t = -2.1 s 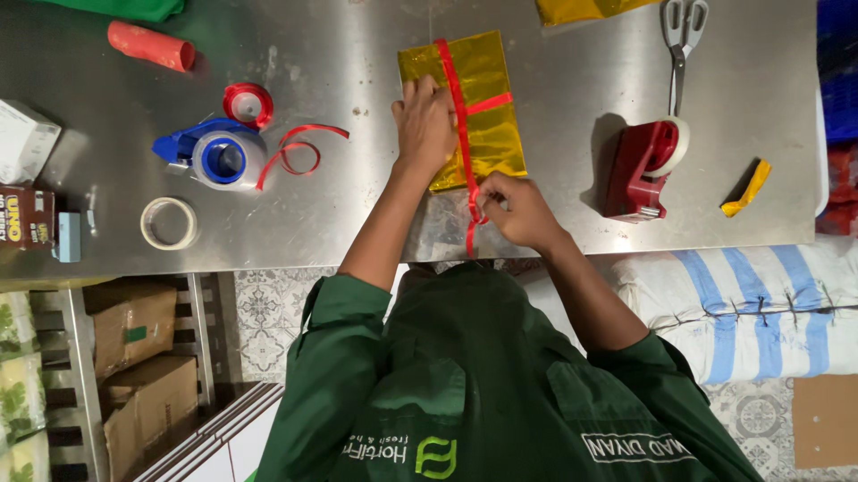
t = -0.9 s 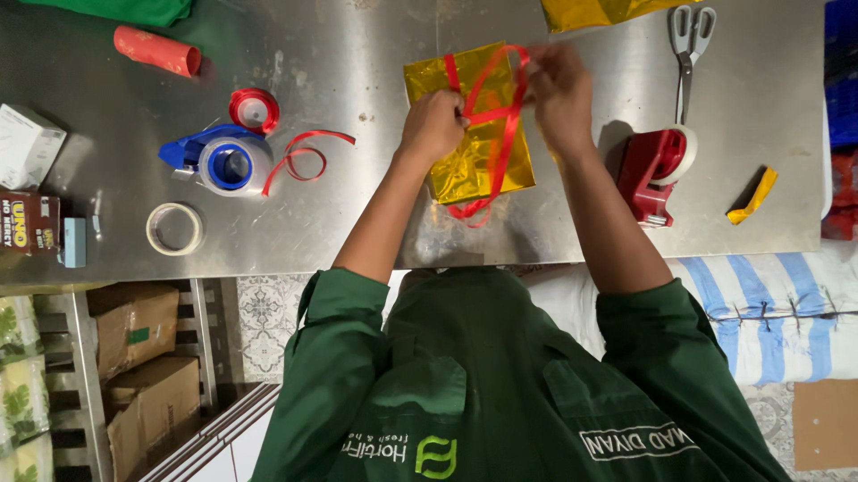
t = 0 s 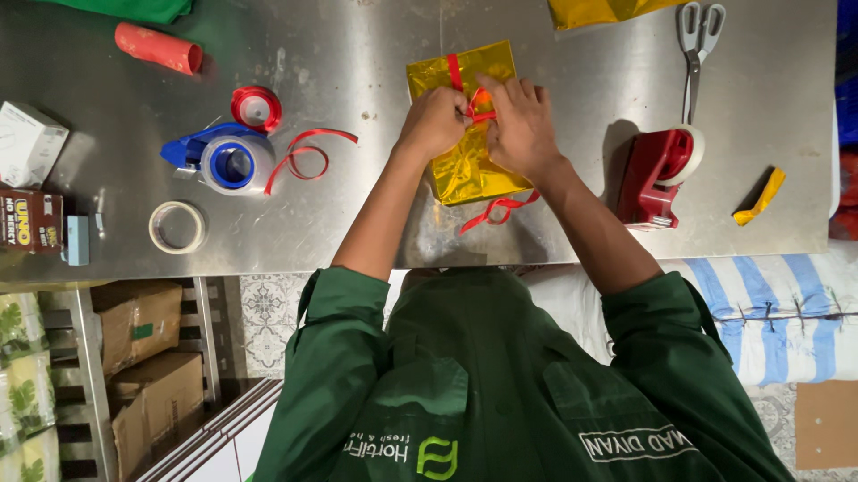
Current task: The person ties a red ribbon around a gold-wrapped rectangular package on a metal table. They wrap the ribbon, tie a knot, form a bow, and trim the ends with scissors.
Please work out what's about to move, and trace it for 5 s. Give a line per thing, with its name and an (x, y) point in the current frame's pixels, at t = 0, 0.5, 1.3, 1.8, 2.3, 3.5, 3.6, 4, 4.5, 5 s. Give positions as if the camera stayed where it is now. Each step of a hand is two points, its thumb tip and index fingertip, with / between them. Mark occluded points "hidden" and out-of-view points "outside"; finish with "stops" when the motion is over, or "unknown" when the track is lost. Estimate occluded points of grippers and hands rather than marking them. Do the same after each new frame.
long red ribbon: (477, 116) (475, 121) (473, 124) (476, 121) (475, 124) (473, 116) (475, 115) (476, 114) (475, 119) (495, 143)
left hand: (467, 119)/(465, 116) (462, 123)/(468, 114) (470, 124)/(465, 112) (471, 123)/(468, 117) (461, 114)/(468, 112) (466, 120)/(465, 106) (469, 123)/(465, 108) (466, 119)/(469, 104) (461, 120)/(475, 104) (471, 120)/(484, 102)
right hand: (494, 124)/(485, 95) (487, 142)/(492, 139) (476, 152)/(482, 147) (479, 161)/(477, 125) (482, 172)/(477, 127) (490, 100)/(487, 94) (489, 97)/(487, 91) (492, 78)/(494, 55) (516, 115)/(527, 83) (495, 278)/(498, 263)

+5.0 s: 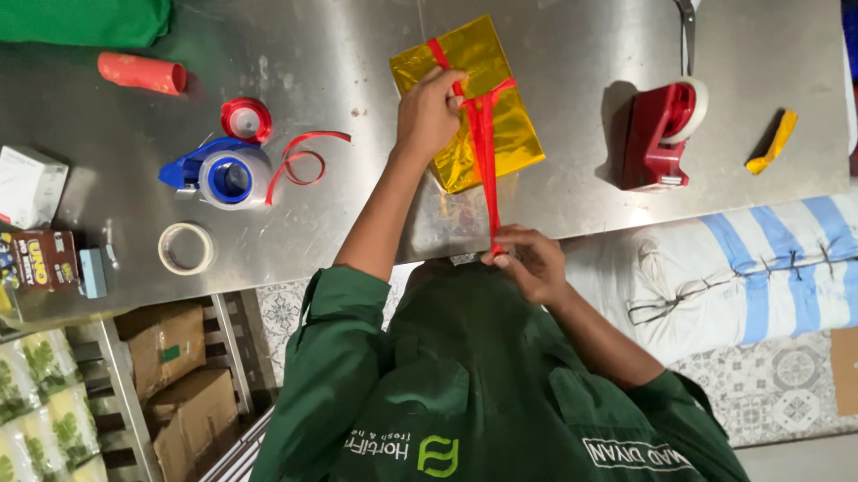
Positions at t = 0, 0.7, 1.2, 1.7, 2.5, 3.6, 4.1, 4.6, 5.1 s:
gold-wrapped package: (468, 104) (469, 111) (480, 115) (485, 114) (486, 113) (515, 94) (512, 89) (494, 47) (503, 49)
long red ribbon: (480, 118) (483, 128) (484, 120) (487, 117) (487, 115) (512, 84) (538, 84) (515, 28) (521, 58)
left hand: (453, 98)/(463, 77) (455, 110)/(464, 81) (489, 158)/(474, 159) (479, 156)/(473, 161) (488, 158)/(476, 156) (487, 144)/(447, 95) (465, 89)/(436, 75) (485, 109)/(462, 30) (484, 79)/(456, 16)
right hand: (500, 256)/(500, 240) (497, 291)/(494, 277) (473, 306)/(458, 306) (473, 319)/(454, 317) (483, 198)/(479, 201) (545, 163)/(571, 138) (554, 106)/(570, 109) (531, 39)/(546, 10) (532, 84)/(559, 31)

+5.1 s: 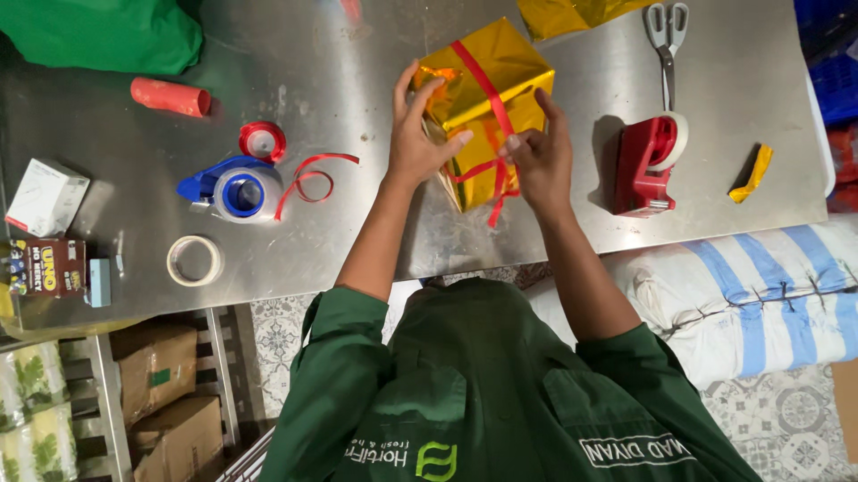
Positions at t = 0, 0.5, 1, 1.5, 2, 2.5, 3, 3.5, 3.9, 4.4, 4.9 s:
gold-wrapped package: (484, 110) (487, 143) (489, 148) (481, 148) (479, 148) (477, 148) (476, 151) stops
long red ribbon: (501, 118) (493, 150) (488, 155) (490, 154) (488, 155) (486, 153) (482, 156) (481, 158) (486, 160) (485, 164) (481, 166)
left hand: (468, 135)/(441, 81) (435, 109)/(426, 108) (453, 139)/(447, 120) (482, 168)/(473, 147) (476, 168)/(470, 144) (472, 164)/(468, 145) (465, 166)/(474, 146) (466, 180)/(475, 156) (469, 187)/(478, 160) stops
right hand: (512, 141)/(536, 96) (508, 173)/(524, 144) (503, 173)/(507, 174) (508, 171)/(508, 178) (503, 173)/(504, 181) (505, 172)/(503, 173) (494, 176)/(499, 184) (496, 178)/(507, 188) (510, 196)/(513, 201) (532, 246)/(529, 234) (537, 257)/(538, 265)

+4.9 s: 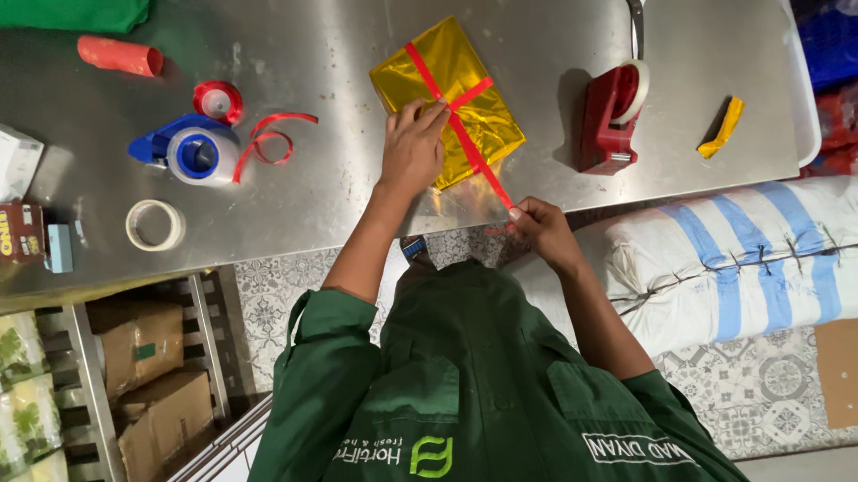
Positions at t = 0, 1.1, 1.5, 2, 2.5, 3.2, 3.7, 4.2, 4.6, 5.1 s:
gold-wrapped package: (448, 103) (447, 108) (449, 105) (451, 101) (459, 114) (466, 113) (477, 113) stops
long red ribbon: (453, 115) (453, 116) (453, 113) (457, 110) (462, 121) (468, 120) (476, 119) stops
left hand: (437, 138)/(445, 112) (437, 141)/(446, 113) (436, 139)/(447, 113) (440, 139)/(452, 113) (444, 150)/(458, 124) (459, 149)/(465, 124) (463, 145)/(472, 125) stops
right hand: (511, 212)/(512, 221) (513, 222)/(506, 228) (502, 220)/(503, 217) (498, 144)/(517, 111) (488, 174)/(516, 136) (497, 167)/(523, 142) (584, 139)/(579, 147) (569, 136)/(564, 145) (572, 156)/(565, 154) (556, 171)/(552, 179)

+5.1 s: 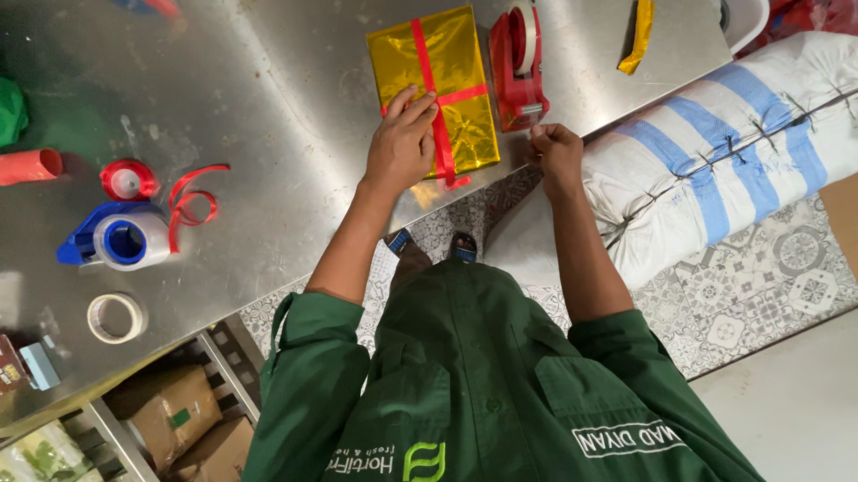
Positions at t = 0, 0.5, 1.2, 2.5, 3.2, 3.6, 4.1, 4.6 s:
gold-wrapped package: (433, 95) (420, 104) (386, 110) (381, 112) (385, 112) (381, 118) (425, 160) (400, 189)
long red ribbon: (436, 102) (436, 105) (441, 106) (440, 108) (439, 108) (439, 105) (442, 110) (400, 123)
left hand: (427, 131)/(433, 107) (426, 134)/(433, 108) (429, 141)/(441, 117) (429, 146)/(436, 123) (428, 144)/(434, 108) (425, 142)/(429, 85) (442, 144)/(447, 134) (391, 125)/(392, 117)
right hand: (536, 126)/(534, 135) (523, 137)/(519, 139) (444, 94)/(452, 89) (449, 106)/(462, 80) (464, 114)/(470, 94) (473, 144)/(457, 127) (477, 175)/(487, 146) (438, 206)/(443, 158)

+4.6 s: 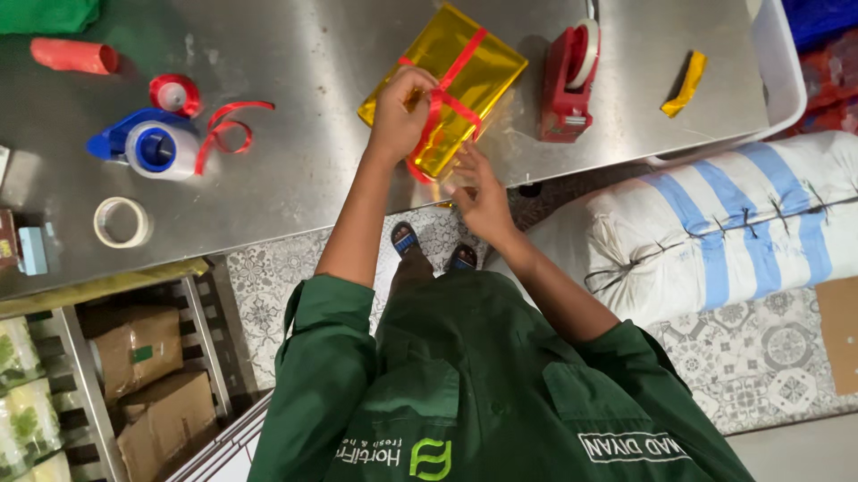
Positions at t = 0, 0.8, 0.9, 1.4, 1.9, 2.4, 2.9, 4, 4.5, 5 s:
gold-wrapped package: (442, 92) (266, 37) (245, 29) outside (196, 17) stops
long red ribbon: (438, 96) (394, 97) (390, 98) (390, 93) (370, 97) (374, 111) (375, 137) (398, 95) stops
grey-handled scissors: (591, 8) (591, 8) (591, 8) (591, 8) outside (551, 3) (528, 30) (535, 134) (443, 175) (430, 155)
left hand: (430, 96)/(433, 89) (310, 60)/(329, 65) (296, 51)/(313, 55) (301, 45)/(305, 46) (360, 33)/(363, 19) (397, 62)/(393, 40) (405, 66)/(396, 77) (384, 127)/(369, 112) (375, 105)/(371, 110) (375, 112)/(373, 119)
right hand: (452, 186)/(468, 142) (404, 109)/(408, 101) (401, 109)/(406, 101) (402, 107)/(407, 97) outside (535, 22)/outside (538, 37)/(528, 7) (516, 182)/(508, 136) (456, 186)/(427, 196) (418, 152)/(414, 173)

